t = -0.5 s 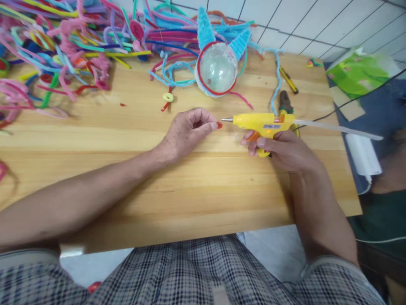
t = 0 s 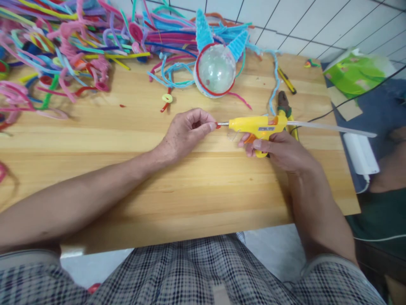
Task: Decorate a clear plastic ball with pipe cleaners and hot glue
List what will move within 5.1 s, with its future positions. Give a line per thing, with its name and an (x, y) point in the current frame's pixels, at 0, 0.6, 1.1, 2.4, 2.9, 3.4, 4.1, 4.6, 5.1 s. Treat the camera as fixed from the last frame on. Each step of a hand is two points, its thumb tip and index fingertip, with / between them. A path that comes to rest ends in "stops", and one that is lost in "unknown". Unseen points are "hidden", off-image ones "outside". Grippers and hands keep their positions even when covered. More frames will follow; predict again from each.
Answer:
yellow hot glue gun: (262, 127) (263, 127) (263, 125) (335, 114) (338, 108) stops
left hand: (221, 125)/(213, 128) (221, 125)/(213, 130) (222, 122)/(211, 127) (218, 124)/(210, 126) (221, 122)/(209, 125) (222, 119)/(209, 124) (227, 131)/(217, 133) (226, 133)/(219, 135) (227, 134)/(219, 137)
right hand: (248, 142)/(245, 144) (247, 141)/(245, 143) (249, 140)/(245, 141) (316, 124)/(325, 126) (260, 152)/(259, 150) (220, 121)/(224, 123) (222, 132)/(224, 136) stops

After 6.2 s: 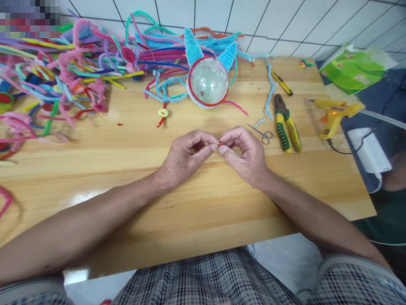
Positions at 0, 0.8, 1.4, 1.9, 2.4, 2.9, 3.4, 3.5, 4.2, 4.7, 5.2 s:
right hand: (218, 147)/(222, 144) (218, 148)/(219, 147) (219, 147)/(218, 147) (219, 147)/(217, 146) (218, 148)/(217, 146) (223, 146)/(217, 146) (225, 143)/(217, 146) stops

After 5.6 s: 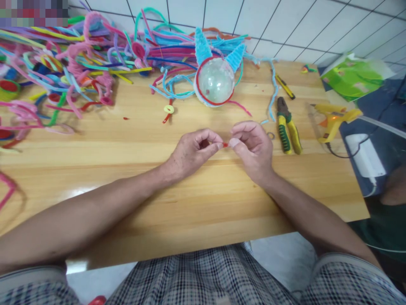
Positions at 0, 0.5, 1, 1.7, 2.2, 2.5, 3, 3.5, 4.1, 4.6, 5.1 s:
right hand: (227, 138)/(232, 132) (231, 132)/(232, 135) (237, 128)/(234, 140) (225, 136)/(222, 142) (224, 138)/(220, 138) (227, 135)/(228, 137) (222, 139)/(225, 143) (222, 141)/(225, 144) (220, 143)/(225, 146) (222, 140)/(225, 142) (223, 139)/(224, 142)

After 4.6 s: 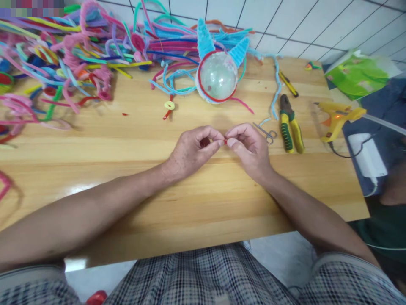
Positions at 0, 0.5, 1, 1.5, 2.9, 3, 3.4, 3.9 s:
left hand: (221, 142)/(221, 146) (221, 142)/(221, 145) (225, 139)/(220, 143) (226, 139)/(219, 141) (228, 134)/(217, 146) (228, 133)/(216, 146) (229, 138)/(216, 146) (229, 138)/(218, 146)
right hand: (224, 138)/(227, 140) (225, 136)/(226, 140) (227, 137)/(228, 135) (221, 139)/(224, 137) (217, 145)/(223, 134) (217, 145)/(224, 134) (218, 143)/(225, 135) (219, 140)/(226, 133)

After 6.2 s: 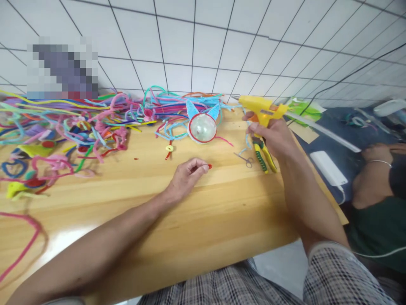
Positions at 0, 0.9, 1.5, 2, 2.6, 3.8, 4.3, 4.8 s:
yellow hot glue gun: (263, 109) (240, 119) (239, 121) (241, 124) (251, 120) (248, 126) (247, 126) (242, 130)
small red round piece: (209, 166) (205, 159) hidden hidden (205, 125) (203, 118) (206, 120) (202, 118)
left hand: (210, 166)/(206, 170) (206, 158)/(201, 165) (209, 132)/(208, 134) (208, 141)/(210, 140) (205, 123)/(202, 129) (210, 120)/(200, 118) (208, 117)/(207, 123) (207, 116)/(203, 123)
right hand: (247, 125)/(245, 119) (234, 130)/(231, 128) (232, 130)/(231, 128) (238, 134)/(238, 133) (240, 133)/(238, 132) (235, 138)/(238, 141) (235, 139)/(238, 142) (233, 140)/(233, 138)

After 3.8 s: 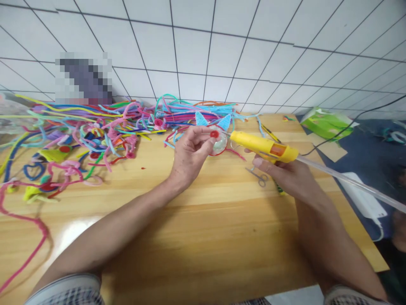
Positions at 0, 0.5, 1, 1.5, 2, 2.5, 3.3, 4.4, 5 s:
yellow hot glue gun: (265, 147) (264, 148) (259, 151) (271, 139) (254, 144) (256, 143) (257, 142) (263, 147) (245, 155)
small red round piece: (214, 134) (217, 136) (213, 133) (223, 142) (237, 162) (234, 160) (236, 160) (212, 132) (212, 130)
left hand: (221, 137)/(211, 133) (220, 134)/(218, 139) (219, 133)/(214, 138) (226, 143)/(221, 143) (232, 165)/(237, 162) (241, 166)/(231, 165) (242, 165)/(234, 163) (217, 132)/(210, 141) (214, 132)/(212, 139)
right hand: (249, 158)/(251, 159) (248, 158)/(251, 161) (246, 160)/(246, 156) (248, 150)/(247, 145) (234, 158)/(234, 152) (234, 158)/(234, 155) (233, 155)/(234, 151) (244, 156)/(242, 150) (236, 162)/(237, 157)

